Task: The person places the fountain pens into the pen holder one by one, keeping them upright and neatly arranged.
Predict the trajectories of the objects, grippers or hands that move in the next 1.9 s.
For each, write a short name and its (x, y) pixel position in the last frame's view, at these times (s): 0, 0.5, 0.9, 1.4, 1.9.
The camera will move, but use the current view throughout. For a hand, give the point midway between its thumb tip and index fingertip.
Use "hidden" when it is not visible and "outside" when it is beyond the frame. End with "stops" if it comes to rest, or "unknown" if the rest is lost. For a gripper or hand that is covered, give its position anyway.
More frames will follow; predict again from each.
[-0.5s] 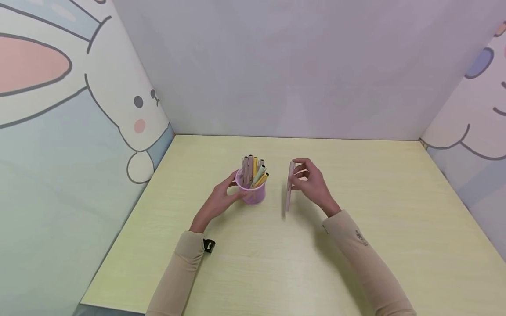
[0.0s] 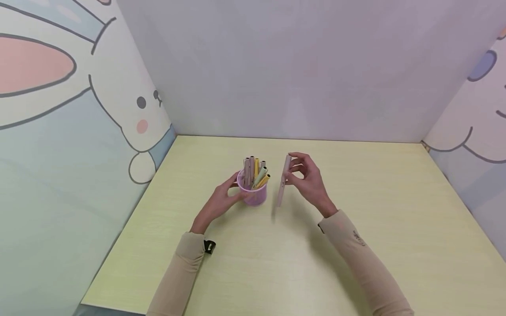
pale mauve fountain pen: (283, 181) (276, 173) (272, 168) (267, 169) (264, 173)
right hand: (288, 165) (282, 159) (279, 156) (275, 157) (271, 160)

